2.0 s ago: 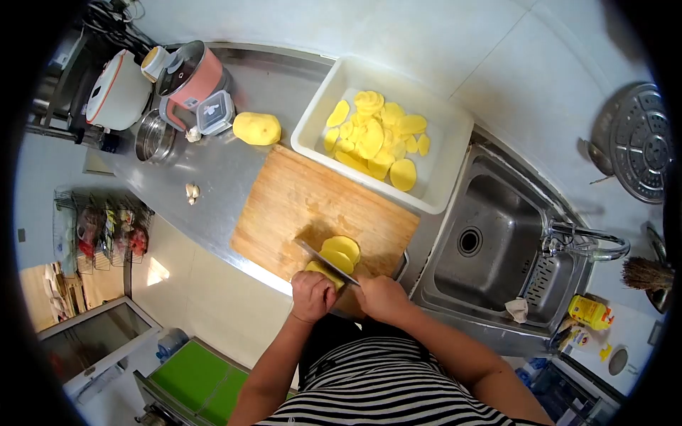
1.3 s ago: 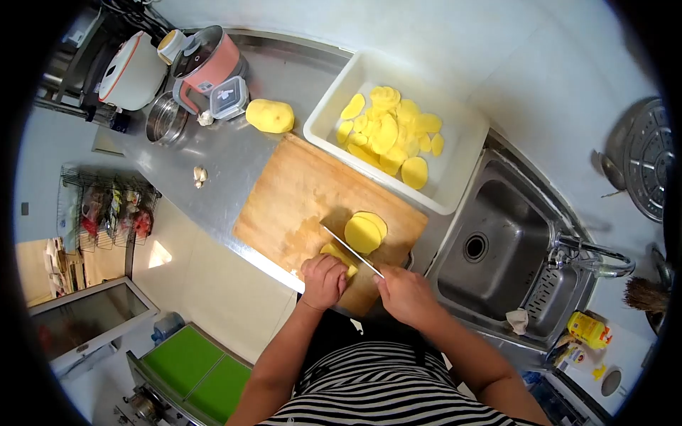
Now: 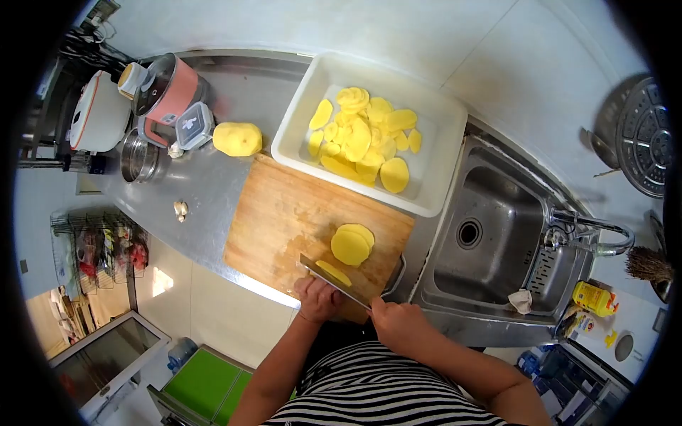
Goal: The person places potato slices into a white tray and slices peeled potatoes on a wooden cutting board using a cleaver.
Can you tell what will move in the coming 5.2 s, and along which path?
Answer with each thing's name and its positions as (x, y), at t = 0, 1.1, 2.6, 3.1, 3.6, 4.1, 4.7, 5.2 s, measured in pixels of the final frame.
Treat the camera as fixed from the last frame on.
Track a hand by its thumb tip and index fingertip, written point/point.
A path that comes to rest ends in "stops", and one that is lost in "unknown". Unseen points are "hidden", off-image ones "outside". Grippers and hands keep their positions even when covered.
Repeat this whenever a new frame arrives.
steel cleaver: (335, 281) (325, 264) (324, 271) (327, 268) (341, 291) (333, 285) (327, 279) (323, 271)
right hand: (376, 316)/(380, 313) (365, 299)/(368, 296) (357, 306)/(369, 305) (357, 304)/(367, 304) (378, 324)/(383, 318) (369, 321)/(378, 319) (371, 318)/(372, 314) (363, 308)/(366, 307)

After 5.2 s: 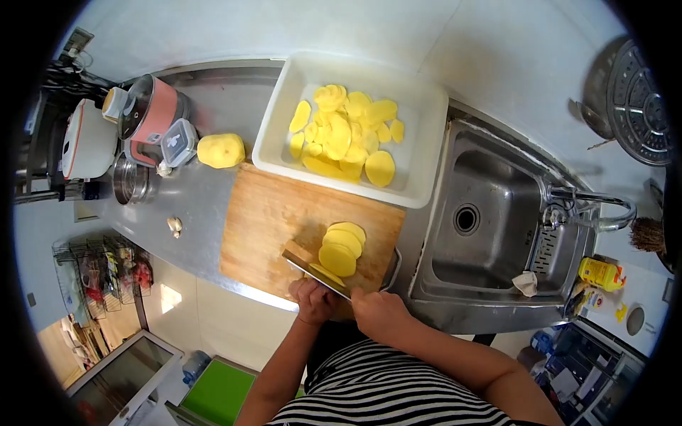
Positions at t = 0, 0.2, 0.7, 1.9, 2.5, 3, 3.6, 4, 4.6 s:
steel cleaver: (317, 273) (314, 268) (338, 291) (313, 273) (329, 285) (341, 299) (339, 285) (342, 301) (326, 286)
right hand: (360, 307)/(364, 305) (354, 298)/(357, 296) (381, 323)/(385, 319) (355, 307)/(359, 305) (369, 315)/(375, 314) (379, 326)/(386, 322) (379, 316)/(383, 315) (381, 328)/(386, 323) (372, 321)/(375, 319)

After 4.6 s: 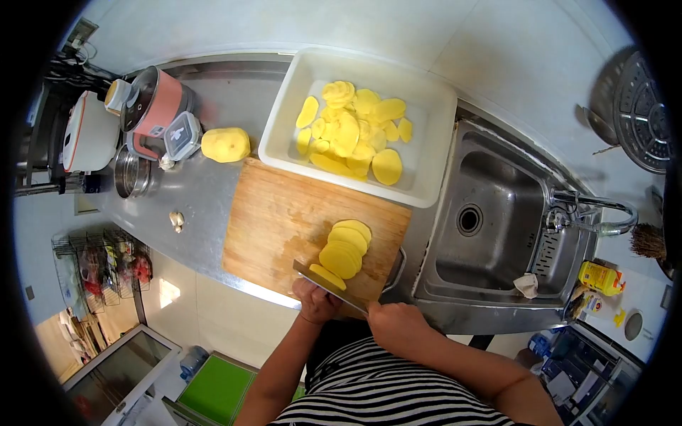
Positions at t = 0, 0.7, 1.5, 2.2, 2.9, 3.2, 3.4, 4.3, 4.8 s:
steel cleaver: (330, 284) (319, 274) (340, 294) (343, 289) (323, 282) (327, 284) (320, 280) (314, 268) (328, 257)
right hand: (377, 320)/(379, 319) (359, 308)/(365, 307) (380, 322)/(385, 321) (381, 318)/(387, 318) (370, 318)/(372, 316) (372, 318)/(375, 318) (366, 313)/(369, 313) (352, 297)/(358, 295) (369, 287)/(377, 285)

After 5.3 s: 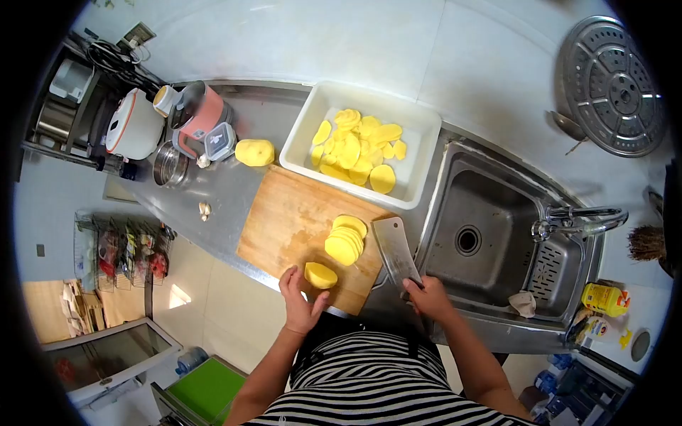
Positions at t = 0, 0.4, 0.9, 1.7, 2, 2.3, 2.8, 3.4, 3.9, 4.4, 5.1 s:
steel cleaver: (394, 249) (375, 250) (366, 238) (400, 185) (401, 177) (400, 182) (341, 256) (323, 262) (326, 274) (326, 271) (319, 263)
stack of potato slices: (345, 240) (345, 240) (341, 215) (367, 166) stops
left hand: (327, 293)/(302, 271) (340, 265)/(330, 224) (340, 244)/(325, 197) (318, 220)/(310, 201) (357, 220)/(365, 185) (364, 211)/(375, 173) (321, 293)/(294, 273) (333, 277)/(325, 270) stops
right hand: (404, 283)/(411, 296) (376, 277)/(382, 289) (368, 269)/(376, 282) (401, 224)/(403, 229) (405, 222)/(407, 230) (406, 236)/(410, 246) (371, 287)/(380, 289) (358, 290)/(359, 280) (364, 308)/(362, 291) (364, 304)/(365, 293) (358, 293)/(361, 291)

